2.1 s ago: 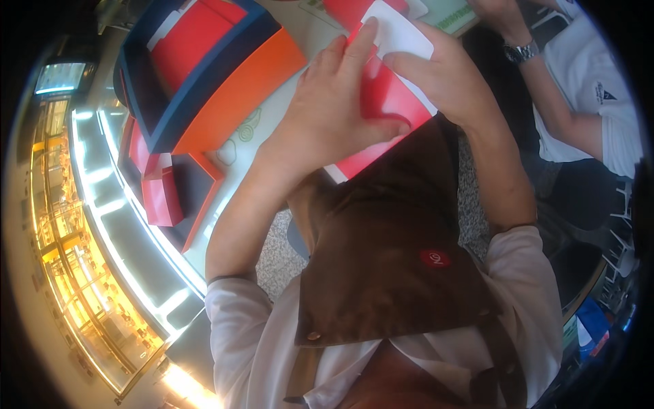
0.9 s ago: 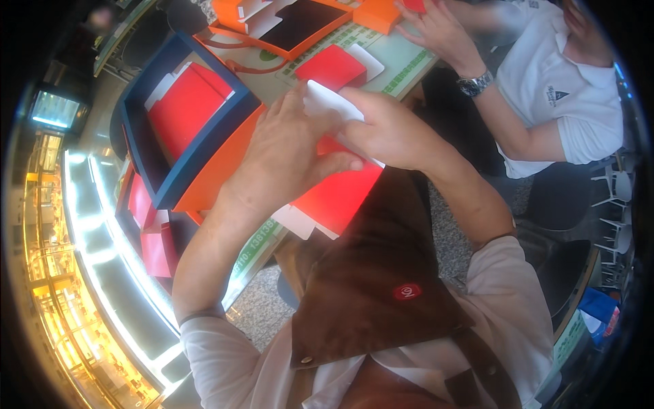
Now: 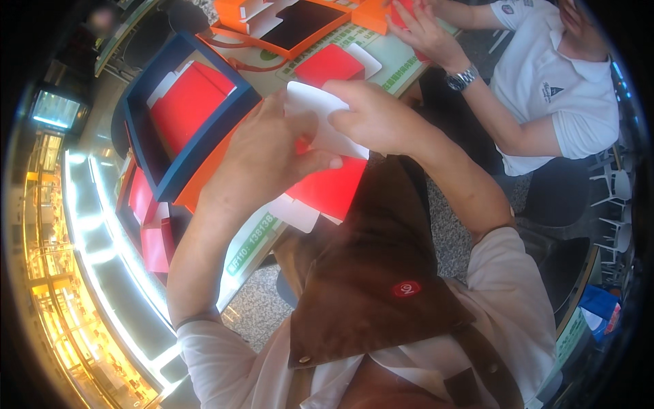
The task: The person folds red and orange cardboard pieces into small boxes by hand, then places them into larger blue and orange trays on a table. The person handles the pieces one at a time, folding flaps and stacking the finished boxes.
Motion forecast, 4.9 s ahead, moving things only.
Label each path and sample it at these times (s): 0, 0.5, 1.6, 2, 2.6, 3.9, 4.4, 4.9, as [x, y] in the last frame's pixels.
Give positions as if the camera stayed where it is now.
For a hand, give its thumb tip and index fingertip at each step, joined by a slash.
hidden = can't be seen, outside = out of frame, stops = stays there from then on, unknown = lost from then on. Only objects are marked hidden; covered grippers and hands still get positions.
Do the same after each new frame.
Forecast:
red cardboard box with white interior: [325, 166] [318, 148] [320, 109] [317, 107] [312, 101] [319, 107] [323, 91] [314, 87]
left hand: [333, 168]/[300, 143] [315, 171]/[301, 144] [326, 141]/[300, 109] [308, 125]/[299, 108] [290, 122]/[289, 102] [276, 95]/[269, 64] [327, 108]/[262, 53] [301, 104]/[264, 58]
right hand: [340, 115]/[323, 101] [328, 102]/[315, 90] [342, 124]/[334, 94] [339, 115]/[332, 97] [336, 109]/[326, 87] [345, 99]/[344, 54] [346, 84]/[349, 50] [345, 90]/[352, 42]

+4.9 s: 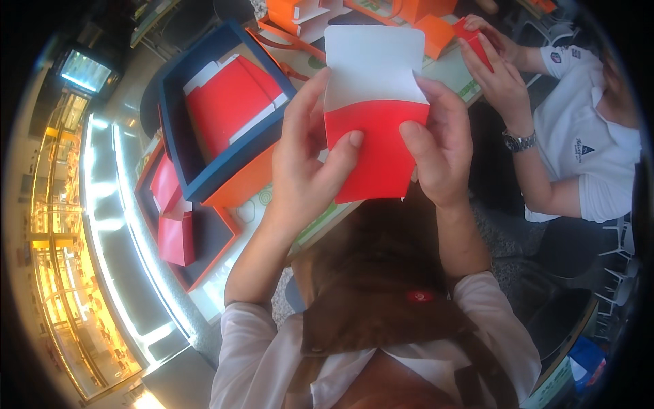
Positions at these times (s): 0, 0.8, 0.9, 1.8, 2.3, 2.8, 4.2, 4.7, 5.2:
red cardboard box with white interior: [375, 121] [369, 137] [368, 137] [364, 136] [368, 143] [368, 134] [494, 100] stops
left hand: [358, 134]/[327, 77] [337, 123]/[336, 108] [337, 122]/[335, 107] [336, 117]/[314, 75] [343, 121]/[321, 80] [345, 122]/[324, 80] [390, 183]/[389, 168] [392, 184]/[392, 173] [393, 186]/[394, 175]
right hand: [405, 131]/[419, 81] [415, 116]/[406, 111] [415, 115]/[406, 110] [418, 98]/[395, 65] [414, 96]/[392, 70] [368, 158]/[368, 100] [428, 181]/[427, 184] stops

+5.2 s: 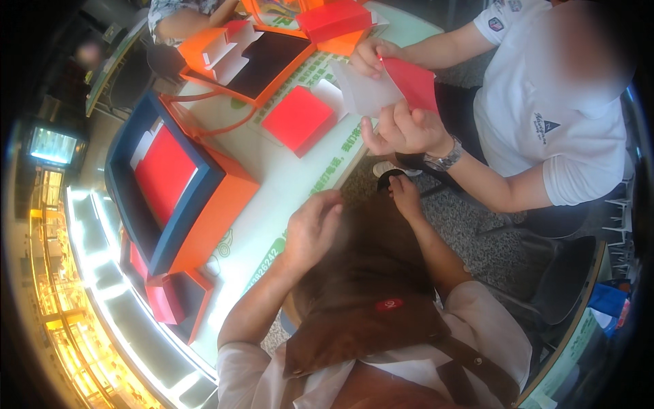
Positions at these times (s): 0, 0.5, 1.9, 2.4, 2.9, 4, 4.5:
right hand: [391, 178]/[392, 185] [391, 178]/[390, 183] [392, 176]/[391, 183] [375, 141]/[381, 135] [361, 138]/[362, 130] [378, 168]/[383, 163] [391, 178]/[392, 184]

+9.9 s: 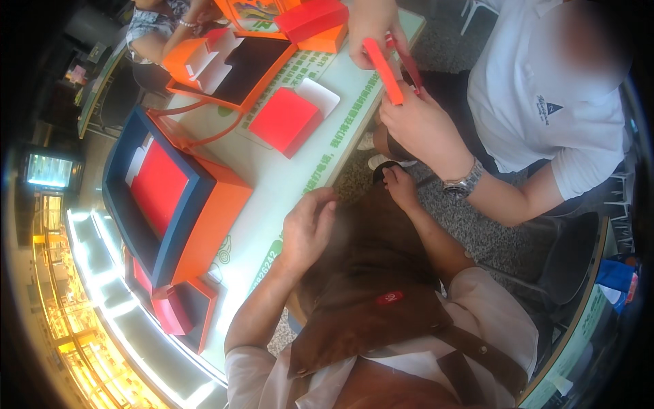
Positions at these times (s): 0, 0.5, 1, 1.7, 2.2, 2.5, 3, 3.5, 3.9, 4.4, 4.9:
flat red cardboard box blank: [157, 186] [157, 186] [157, 186] [157, 186] [157, 186] [157, 186] [157, 186] [157, 186] [157, 186] [157, 186] [168, 165]
right hand: [386, 170]/[387, 177] [385, 170]/[386, 176] [385, 170]/[386, 176] [386, 170]/[388, 178] [385, 170]/[387, 178] [386, 169]/[387, 178] [386, 169]/[385, 174] [391, 182]/[389, 185] [343, 199]/[336, 198] [169, 179]/[164, 146] [163, 169]/[171, 146]

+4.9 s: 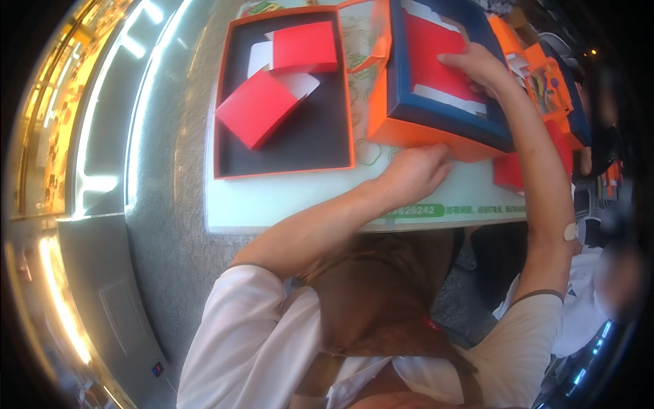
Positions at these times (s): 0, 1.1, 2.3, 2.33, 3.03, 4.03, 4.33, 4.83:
flat red cardboard box blank: [439, 59] [541, 152] [513, 171] [512, 169] [506, 175] [521, 196] stops
left hand: [444, 168]/[443, 159] [425, 164]/[419, 156] [493, 178]/[494, 148] [492, 177]/[493, 146] [480, 164]/[483, 154] [479, 170]/[485, 169] stops
right hand: [436, 55]/[446, 54] [550, 189]/[548, 168] [499, 213]/[511, 200] [497, 212]/[509, 199] [489, 203]/[501, 191] [527, 224]/[542, 214] [520, 224]/[538, 210] [527, 231]/[554, 218]

